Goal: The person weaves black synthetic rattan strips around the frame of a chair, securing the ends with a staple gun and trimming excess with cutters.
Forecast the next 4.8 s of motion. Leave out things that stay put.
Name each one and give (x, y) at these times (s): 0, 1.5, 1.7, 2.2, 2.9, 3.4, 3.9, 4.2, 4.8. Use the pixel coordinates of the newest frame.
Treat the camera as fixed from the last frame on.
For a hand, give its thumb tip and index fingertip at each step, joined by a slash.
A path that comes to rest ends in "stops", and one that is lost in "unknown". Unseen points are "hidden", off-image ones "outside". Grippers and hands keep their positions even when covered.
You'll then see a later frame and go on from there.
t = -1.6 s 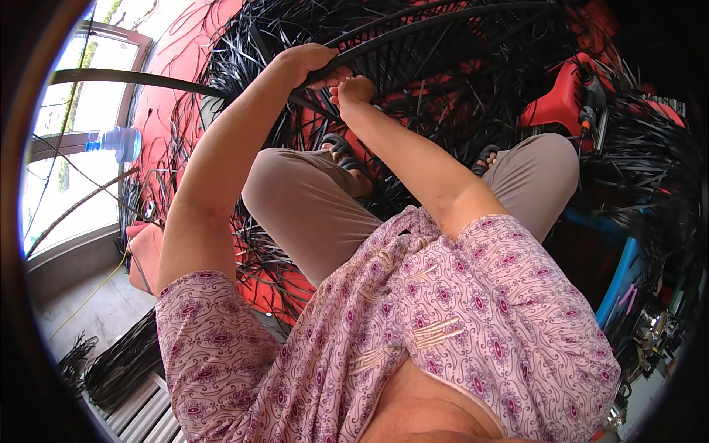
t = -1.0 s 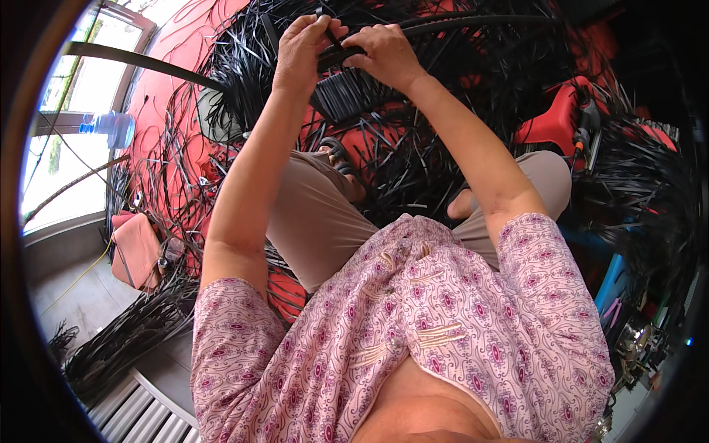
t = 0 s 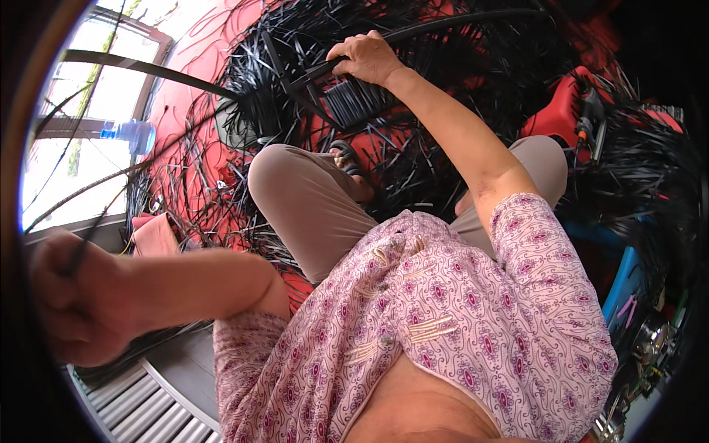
black woven chair frame: (412, 61) (391, 64) (395, 61) (392, 58) (392, 57) (397, 47) (397, 47) (399, 50) (413, 38)
long black rattan strip: (150, 163) (312, 57) (328, 55) (320, 45) (295, 34) (296, 35) (298, 35) (302, 33) (323, 53)
right hand: (334, 72)/(331, 60) (325, 63)/(329, 49) (330, 64)/(337, 49) (318, 65)/(321, 54) (317, 59)/(320, 39) (315, 60)/(316, 47) (316, 61)/(315, 50) (324, 58)/(322, 49) (353, 38)/(357, 33)

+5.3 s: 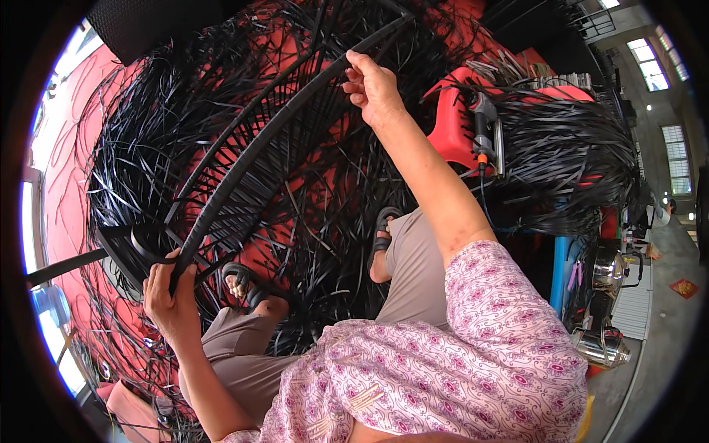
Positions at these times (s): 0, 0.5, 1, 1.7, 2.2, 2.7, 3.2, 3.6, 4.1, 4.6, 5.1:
black woven chair frame: (264, 150) (258, 147) (258, 151) (251, 153) (256, 158) (254, 164) (255, 159) (254, 162) (255, 164) (255, 163) (261, 154)
long black rattan strip: (144, 246) (147, 251) (149, 257) (151, 258) (158, 261) (160, 263) (159, 261) stops
left hand: (188, 270)/(180, 257) (191, 274)/(183, 261) (195, 275)/(187, 263) (193, 274)/(184, 261) (205, 280)/(195, 265) (205, 278)/(195, 269) stops
right hand: (350, 55)/(354, 67) (351, 56)/(353, 61) (351, 61)/(352, 63) (348, 56)/(350, 50) (343, 58)/(347, 63) (348, 64)/(359, 65) (312, 120)/(304, 99) (307, 123)/(297, 108) (300, 132)/(295, 112) (297, 125)/(288, 106) (298, 114)/(290, 103)

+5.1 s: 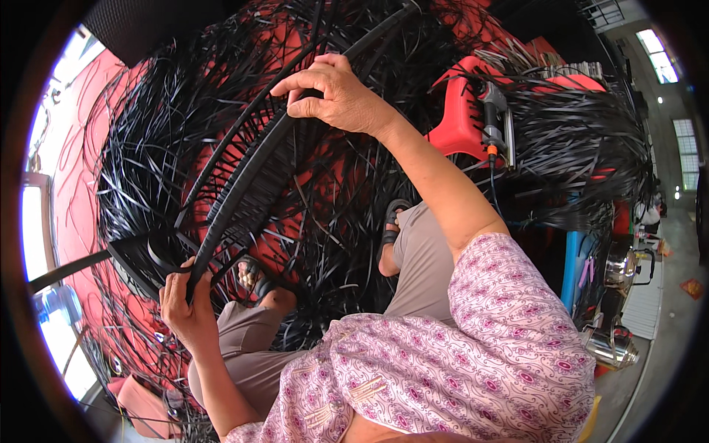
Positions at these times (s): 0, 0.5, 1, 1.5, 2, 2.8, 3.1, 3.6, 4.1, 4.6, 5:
black woven chair frame: (257, 153) (266, 140) (260, 143) (266, 143) (269, 144) (263, 150) (253, 163) (240, 205) (236, 214) (238, 211) (241, 209)
long black rattan strip: (161, 259) (160, 261) (159, 260) (164, 265) (164, 264) (158, 256) (159, 255) (160, 251) (159, 247) stops
left hand: (203, 276)/(195, 268) (201, 279)/(193, 272) (200, 279)/(191, 267) (209, 284)/(200, 272) (207, 283)/(197, 270) (200, 275)/(191, 263) (202, 275)/(192, 263) (201, 270)/(191, 262) (196, 268)/(187, 263) (193, 263)/(181, 258) (195, 263)/(182, 258)
right hand: (293, 110)/(284, 99) (384, 37)/(386, 26) (384, 34)/(382, 26) (386, 24)/(387, 34) (382, 26)/(385, 30) (337, 54)/(356, 38) (345, 46)/(363, 32) (299, 96)/(298, 87) (261, 123)/(262, 116) (235, 143)/(237, 135) (196, 231)/(197, 210)

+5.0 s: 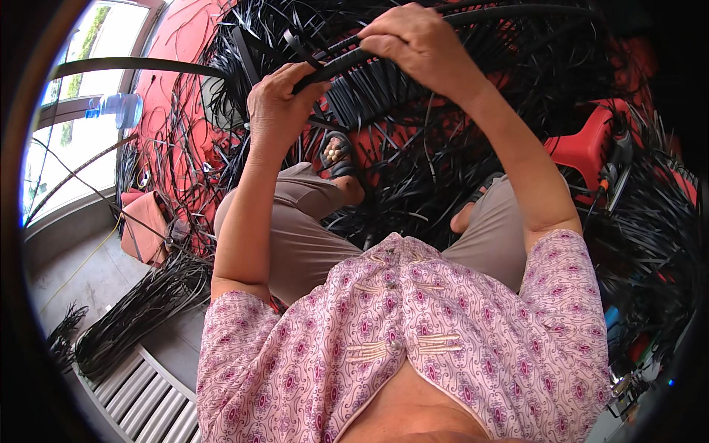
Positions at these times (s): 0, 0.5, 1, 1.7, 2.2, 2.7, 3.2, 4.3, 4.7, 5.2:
black woven chair frame: (412, 64) (396, 69) (418, 69) (472, 64) (425, 79) (442, 52) (440, 55) (440, 56) (409, 51) (417, 81)
long black rattan strip: (299, 48) (306, 33) (322, 20) (331, 20) (338, 20) hidden hidden hidden hidden (321, 24)
left hand: (327, 86)/(315, 76) (330, 81)/(318, 66) (334, 85)/(325, 63) (343, 81)/(333, 72) (355, 64)/(341, 47) (310, 53)/(299, 38) (308, 53)/(300, 37) (318, 51)/(307, 33) (317, 54)/(310, 36) (338, 67)/(329, 49)
right hand: (365, 49)/(370, 40) (305, 56)/(316, 48) (312, 52)/(331, 50) (352, 57)/(362, 48) (600, 255)/(601, 246) (619, 313)/(621, 311) (614, 279)/(614, 277) (617, 285)/(617, 283) (616, 293)/(617, 293) (677, 148)/(681, 113)

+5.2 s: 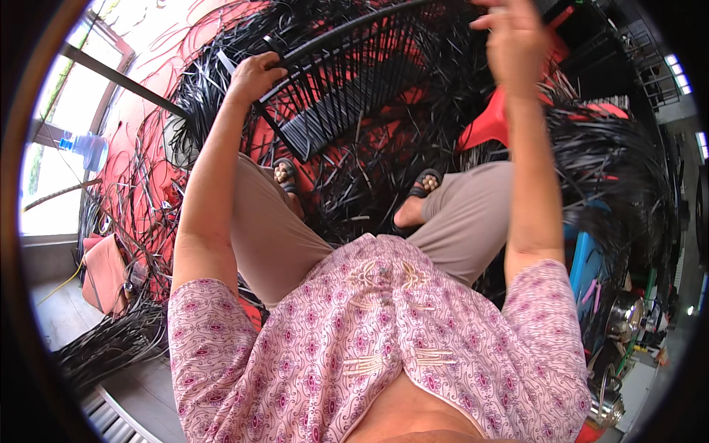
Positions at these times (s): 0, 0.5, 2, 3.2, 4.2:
black woven chair frame: (338, 80) (337, 65) (338, 64) stops
short black rattan strip: hidden (313, 74) (296, 81) (287, 74) hidden
left hand: (283, 73)/(276, 64) (291, 54)/(274, 70) (280, 71)/(277, 58) (281, 67)/(275, 62) (270, 68)/(268, 61)
right hand: (492, 8)/outside (326, 91)/(322, 76) (306, 88)/(300, 94) (291, 72)/(287, 76) (336, 57)/(339, 56)

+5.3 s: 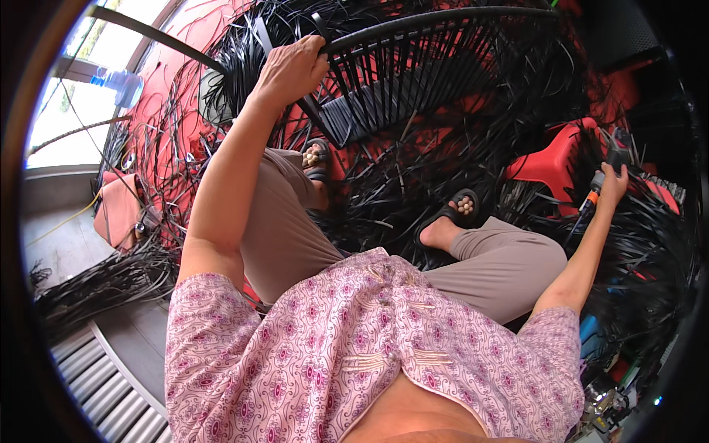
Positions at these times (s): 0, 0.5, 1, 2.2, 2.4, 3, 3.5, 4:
gray pneumatic staple gun: (613, 163) (542, 90) (372, 96) (379, 95) (374, 98) (360, 105) (427, 84) (587, 148)
left hand: (326, 55)/(319, 47) (322, 54)/(317, 46) (324, 55)/(316, 50) (323, 57)/(320, 45) (323, 57)/(320, 44) (318, 63)/(321, 41) (334, 66)/(321, 51) (340, 64)/(326, 52)
right hand: (608, 164)/(622, 163) (505, 107)/(514, 108) (358, 137)/(368, 127) (364, 130)/(370, 121) (363, 132)/(366, 123) (351, 138)/(363, 111) (414, 113)/(429, 100) (588, 165)/(600, 155)

